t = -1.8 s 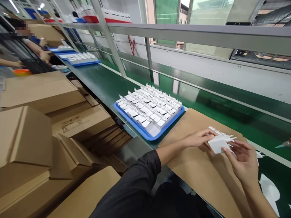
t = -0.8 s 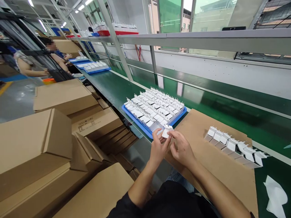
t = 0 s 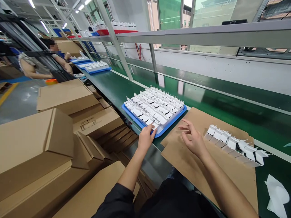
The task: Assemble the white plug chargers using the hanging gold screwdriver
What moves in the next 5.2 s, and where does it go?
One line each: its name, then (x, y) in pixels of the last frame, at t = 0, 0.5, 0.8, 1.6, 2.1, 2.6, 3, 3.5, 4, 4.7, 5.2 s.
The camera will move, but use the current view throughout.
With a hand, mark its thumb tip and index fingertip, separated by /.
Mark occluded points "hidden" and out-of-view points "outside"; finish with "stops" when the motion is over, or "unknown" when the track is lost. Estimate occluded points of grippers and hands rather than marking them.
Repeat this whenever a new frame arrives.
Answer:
white plug charger: (154, 127) (150, 125) (150, 123) stops
white plug charger: (210, 132) (210, 132) (210, 132) (210, 132) (209, 132) (209, 134) (208, 134) (206, 131) (215, 137) (221, 145) (221, 145)
hanging gold screwdriver: (289, 139) (289, 139) (289, 139) (289, 139) outside outside outside outside outside outside outside
left hand: (156, 129)/(155, 128) (154, 129)/(153, 128) (154, 128)/(152, 126) (154, 129)/(149, 124) (213, 139)/(208, 125) (206, 128)/(206, 125) (205, 142)/(205, 127) (206, 137)/(205, 127) (212, 141)/(215, 131) (218, 152)/(219, 138) (219, 152)/(219, 139)
right hand: (184, 133)/(181, 120) (182, 132)/(180, 121) (183, 134)/(180, 122) outside outside (262, 131)/(273, 127) (256, 135)/(263, 133) (254, 138)/(267, 125) (240, 139)/(259, 134) (237, 137)/(253, 133) (236, 137)/(253, 134)

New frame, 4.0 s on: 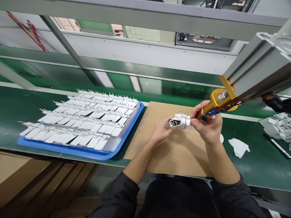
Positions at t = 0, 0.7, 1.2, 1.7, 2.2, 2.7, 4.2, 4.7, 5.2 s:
white plug charger: (175, 123) (182, 127) (181, 128) (182, 127) (182, 127) (181, 127) (182, 134) (184, 135) (184, 135)
hanging gold screwdriver: (221, 101) (221, 101) (220, 100) (220, 100) (220, 101) (219, 101) (223, 108) (226, 107) (225, 107)
left hand: (175, 127)/(175, 117) (182, 134)/(180, 121) (182, 134)/(180, 122) (182, 134)/(180, 124) (181, 134)/(180, 121) (181, 133)/(179, 124) (191, 136)/(180, 126) stops
right hand: (186, 119)/(197, 109) (184, 119)/(194, 110) (184, 119)/(194, 111) (186, 118)/(196, 111) (185, 118)/(195, 110) (185, 120)/(196, 111) (182, 131)/(191, 116) (183, 130)/(191, 116) (184, 129)/(193, 116)

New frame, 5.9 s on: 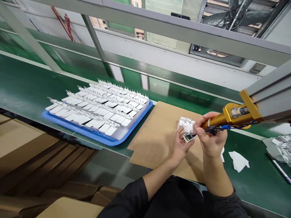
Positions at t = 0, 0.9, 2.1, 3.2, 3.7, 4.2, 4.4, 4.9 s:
white plug charger: (189, 137) (189, 137) (189, 136) (181, 145) (190, 152) (190, 154) (190, 156) (187, 159)
hanging gold screwdriver: (233, 114) (232, 115) (236, 117) (237, 98) (247, 101) stops
left hand: (197, 140)/(185, 129) (195, 139)/(185, 129) (194, 139)/(185, 128) (182, 150)/(178, 133) (191, 158)/(186, 139) (190, 158)/(187, 140) (188, 159)/(187, 141) (186, 156)/(189, 144)
right hand: (194, 128)/(204, 118) (194, 128)/(204, 119) (195, 131)/(204, 119) (211, 106)/(221, 98) (206, 140)/(202, 133) (198, 151)/(196, 146) (198, 154)/(196, 149) (196, 156)/(194, 151)

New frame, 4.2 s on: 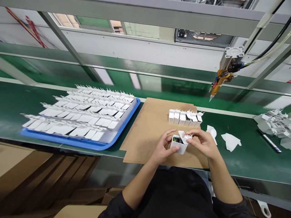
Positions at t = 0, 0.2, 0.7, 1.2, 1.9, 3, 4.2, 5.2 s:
white plug charger: (179, 144) (179, 146) (175, 149) (175, 149) (103, 138) (102, 135) (98, 136) (98, 135)
left hand: (180, 148)/(176, 131) (178, 149)/(177, 131) (174, 146)/(179, 135) (174, 145)/(175, 139) (112, 139)/(107, 140) (112, 135)/(110, 138) (109, 137)/(109, 136) (110, 138)/(108, 136)
right hand: (186, 139)/(185, 135) (186, 142)/(184, 138) (184, 145)/(181, 140) (183, 144)/(179, 138) (181, 144)/(180, 130) (177, 147)/(173, 134) (176, 146)/(174, 133) (175, 147)/(171, 136)

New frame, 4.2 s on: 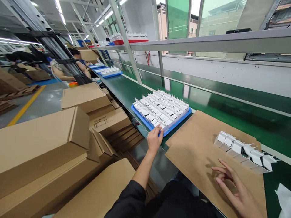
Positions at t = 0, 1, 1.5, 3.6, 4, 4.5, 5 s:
left hand: (162, 130)/(162, 129) (162, 131)/(162, 128) (162, 130)/(162, 129) outside (231, 155)/(225, 158) (224, 144)/(219, 134) (218, 135)/(217, 131)
right hand: (219, 176)/(218, 159) (216, 176)/(213, 160) (215, 175)/(212, 160) (233, 168)/(234, 158) outside (275, 133)/outside (254, 137)/(272, 133)

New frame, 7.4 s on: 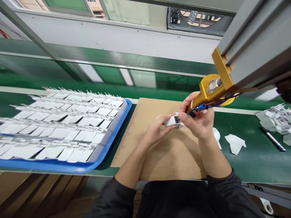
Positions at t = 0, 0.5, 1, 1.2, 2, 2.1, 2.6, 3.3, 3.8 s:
white plug charger: (173, 121) (174, 120) (173, 120) (173, 120) (157, 128) (161, 129) (172, 131) (175, 129) (175, 131)
left hand: (174, 126)/(175, 114) (174, 126)/(175, 114) (174, 126)/(175, 114) (174, 126)/(175, 113) (162, 134)/(156, 120) (167, 135)/(160, 121) (179, 135)/(172, 123) (182, 133)/(176, 119) (183, 136)/(178, 119)
right hand: (177, 114)/(185, 103) (174, 116)/(183, 102) (176, 115)/(184, 106) (173, 117)/(184, 105) (143, 129)/(164, 108) (143, 135)/(166, 108) (157, 145)/(171, 117) (160, 144)/(174, 117) (159, 143)/(173, 117)

